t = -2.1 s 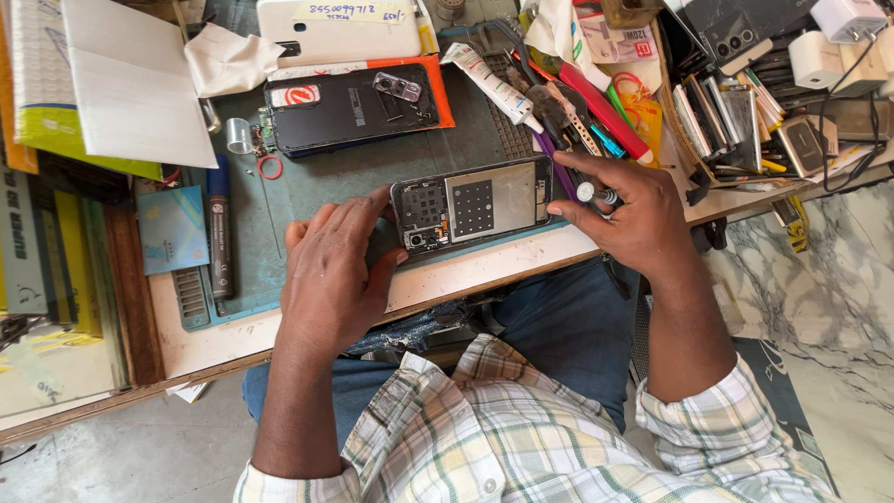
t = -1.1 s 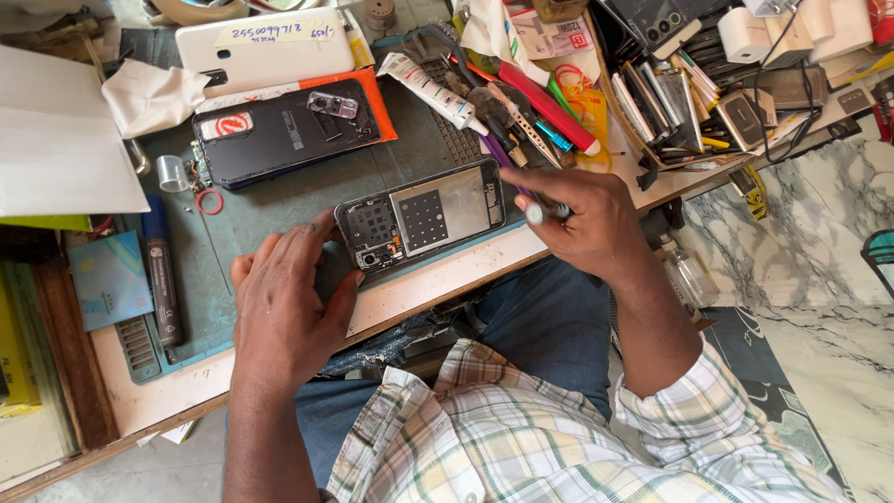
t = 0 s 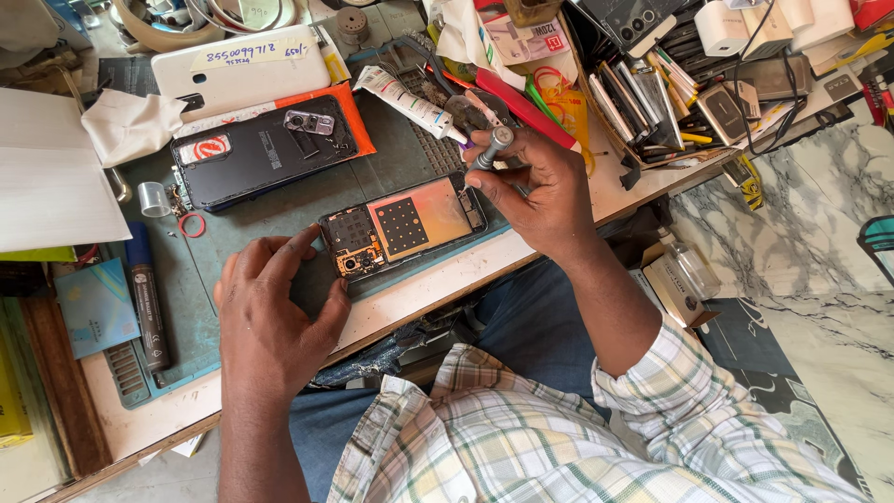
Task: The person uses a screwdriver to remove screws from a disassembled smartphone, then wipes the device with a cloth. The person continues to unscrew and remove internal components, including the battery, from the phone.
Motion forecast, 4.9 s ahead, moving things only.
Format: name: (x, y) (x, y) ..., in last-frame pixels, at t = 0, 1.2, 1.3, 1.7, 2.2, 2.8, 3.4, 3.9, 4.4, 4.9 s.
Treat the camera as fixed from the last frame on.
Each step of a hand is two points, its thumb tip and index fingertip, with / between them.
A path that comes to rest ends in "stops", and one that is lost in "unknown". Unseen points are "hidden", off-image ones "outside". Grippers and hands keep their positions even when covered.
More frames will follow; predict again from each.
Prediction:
grey precision screwdriver: (487, 154) (470, 160) (471, 165) (479, 154) (475, 155) (469, 156) (464, 160) (461, 162) (472, 143) (351, 66)
right hand: (475, 179)/(478, 138) (471, 193)/(478, 133) (460, 184)/(459, 122) (506, 158)/(470, 106) (493, 151)/(463, 109) (476, 162)/(456, 104) (497, 164)/(446, 114) (477, 171)/(440, 123) (469, 161)/(479, 72) (336, 71)/(338, 44)

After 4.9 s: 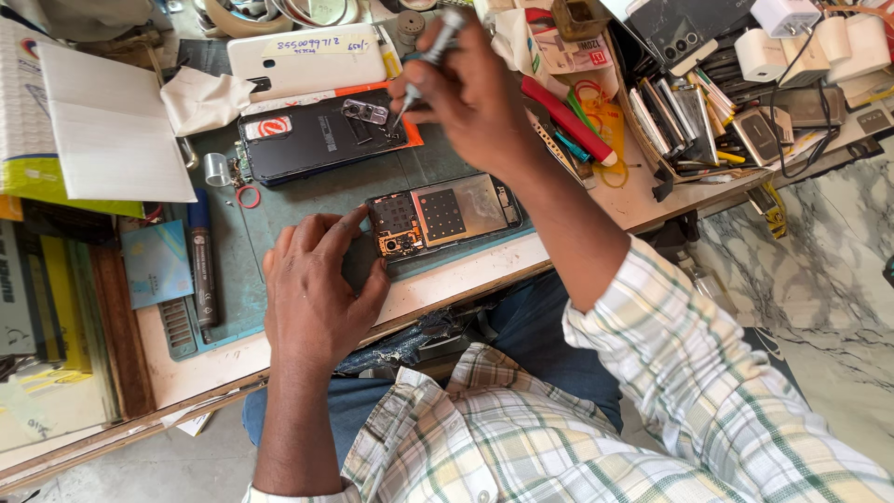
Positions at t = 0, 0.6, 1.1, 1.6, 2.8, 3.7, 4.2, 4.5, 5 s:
grey precision screwdriver: (427, 61) (444, 28) (437, 85) (463, 73) (444, 108) stops
white glue tube: hidden hidden hidden (436, 89) (501, 33) stops
left hand: (378, 267)/(361, 210) (374, 265)/(358, 208) (378, 267)/(361, 209) (377, 268)/(360, 209) (378, 266)/(365, 210) (401, 271)/(369, 203) stops
right hand: (414, 65)/(419, 40) (421, 48)/(442, 22) (436, 116)/(449, 96) (436, 115)/(478, 77) (481, 61)/(493, 56) (555, 124)/(576, 105) (548, 131)/(547, 88) (543, 134)/(547, 92) (575, 101)/(594, 68)

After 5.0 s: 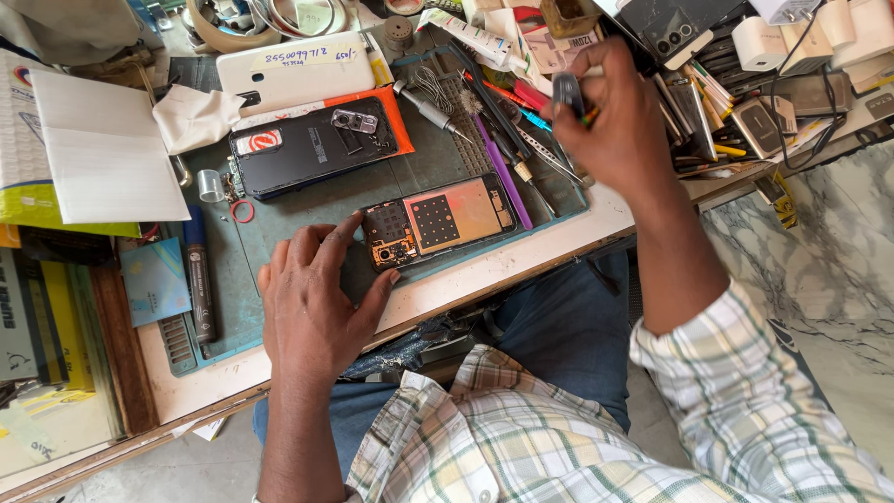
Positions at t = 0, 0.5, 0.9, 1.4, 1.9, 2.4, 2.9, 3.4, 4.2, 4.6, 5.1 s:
opened smartphone with exposed battery: (439, 221) (439, 221) (435, 224) (438, 236) (433, 231) (432, 235) (426, 227) (399, 205) (424, 199) (429, 196) (441, 201)
flat dark metal pry tool: (567, 95) (564, 192) (561, 235) (549, 226) (546, 223) (545, 217) (509, 233) (526, 213) (510, 197) (498, 201) (496, 210)
left hand: (390, 280)/(354, 214) (392, 281)/(343, 199) (395, 280)/(361, 213) (403, 261)/(368, 236) (387, 251)/(368, 227) (396, 251)/(375, 241) (461, 237)/(431, 218) (420, 177)/(392, 168) (466, 219)/(413, 195) (465, 215)/(421, 202) (461, 216)/(426, 207)
right hand: (559, 98)/(577, 62) (543, 188)/(551, 193) (514, 244)/(532, 222) (507, 232)/(506, 203) (501, 231)/(505, 209) (501, 226)/(503, 203) (471, 237)/(471, 215) (472, 232)/(488, 197) (481, 203)/(477, 182) (463, 199)/(462, 182) (469, 206)/(472, 192)

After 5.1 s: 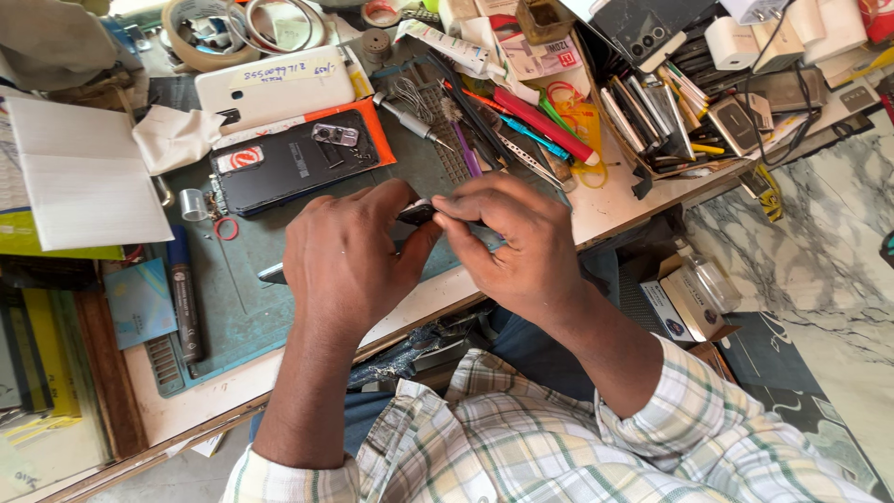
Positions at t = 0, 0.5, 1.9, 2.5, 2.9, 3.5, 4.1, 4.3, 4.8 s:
opened smartphone with exposed battery: (413, 214) (426, 219) (435, 229) (401, 242) (384, 243) (395, 285) (384, 274) (373, 280) (324, 278)
flat dark metal pry tool: (468, 221) hidden (485, 227) (423, 216) (431, 249) (441, 300) (431, 269) (404, 271) (341, 287)
left hand: (436, 228)/(402, 221) (441, 227)/(412, 223) (435, 250)/(438, 216) (393, 248)/(406, 219) (385, 259)/(388, 223) (383, 304)/(380, 281) (382, 284)/(377, 263) (374, 284)/(367, 262) (344, 290)/(349, 255)
right hand: (442, 218)/(442, 204) (454, 224)/(453, 203) (474, 230)/(460, 207) (433, 235)/(417, 221) (417, 250)/(405, 237) (452, 306)/(436, 291) (443, 270)/(421, 255) (424, 274)/(392, 257) (349, 286)/(320, 271)

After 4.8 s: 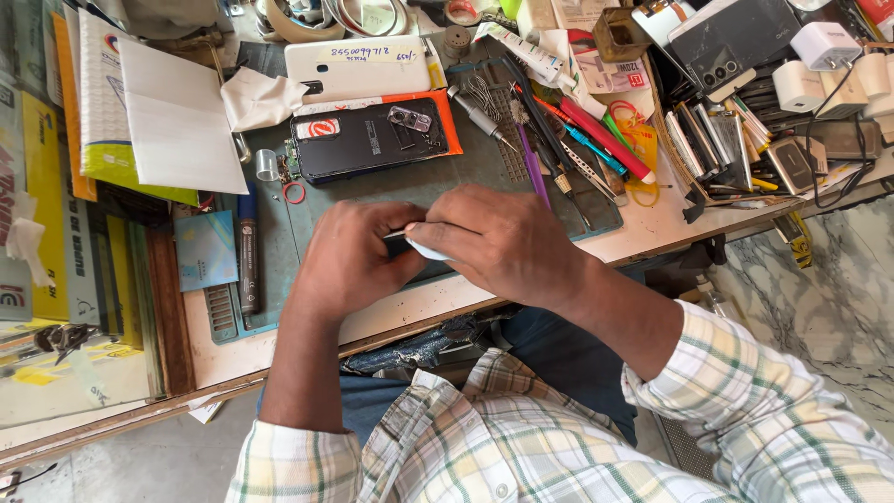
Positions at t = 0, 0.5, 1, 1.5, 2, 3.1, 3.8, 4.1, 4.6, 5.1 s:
opened smartphone with exposed battery: (398, 242) (379, 242) (376, 220) (478, 171) (473, 171) (512, 189) (524, 202) (528, 204) (499, 217) (483, 223)
flat dark metal pry tool: (426, 249) (400, 269) (432, 228) (567, 172) (540, 166) (582, 199) (579, 204) (578, 202) (575, 209) (540, 223)
left hand: (414, 257)/(424, 224) (396, 257)/(404, 240) (414, 235)/(394, 221) (508, 180)/(480, 153) (496, 188)/(479, 156) (515, 222)/(512, 183) (514, 226)/(512, 199) (516, 224)/(508, 206) (478, 245)/(493, 205) (451, 248)/(484, 206)
right hand: (431, 250)/(412, 229) (413, 258)/(392, 248) (420, 229)/(399, 204) (519, 161)/(528, 141) (515, 158)/(510, 130) (549, 193)/(552, 168) (548, 199)/(551, 184) (555, 192)/(558, 177) (552, 205)/(549, 184) (551, 212)/(536, 200)

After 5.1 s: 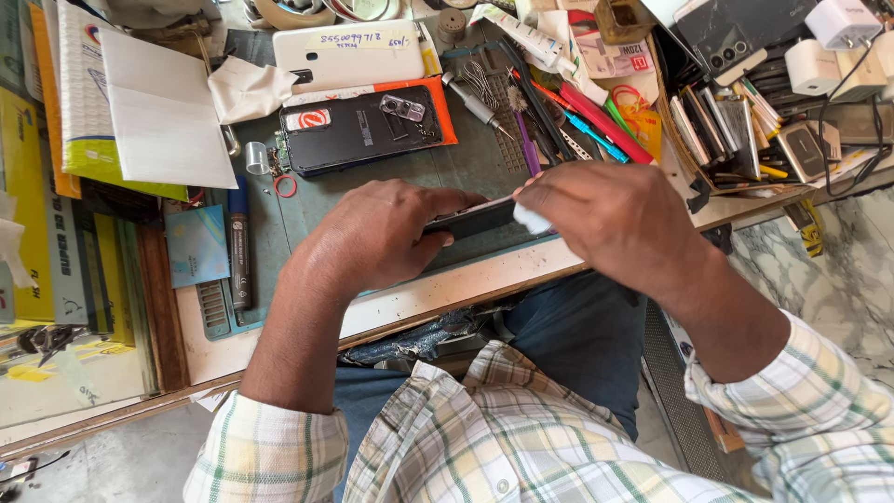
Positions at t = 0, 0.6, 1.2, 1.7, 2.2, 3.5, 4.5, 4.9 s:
opened smartphone with exposed battery: (472, 218) (435, 225) (416, 232) (406, 231) (387, 247) (391, 257) (380, 235) (455, 254)
flat dark metal pry tool: (531, 218) (456, 247) (446, 253) (414, 258) (384, 274) (360, 267) (355, 269) (512, 161)
left hand: (439, 244)/(473, 200) (435, 237)/(462, 202) (422, 247)/(449, 211) (398, 252)/(441, 213) (401, 277)/(419, 228) (420, 260)/(409, 229) (415, 263)/(400, 243) (415, 259)/(422, 225)
right hand: (542, 206)/(526, 194) (481, 226)/(458, 212) (462, 232)/(437, 224) (448, 245)/(415, 229) (409, 255)/(382, 245) (383, 254)/(386, 245) (385, 266)/(380, 249) (521, 193)/(517, 126)

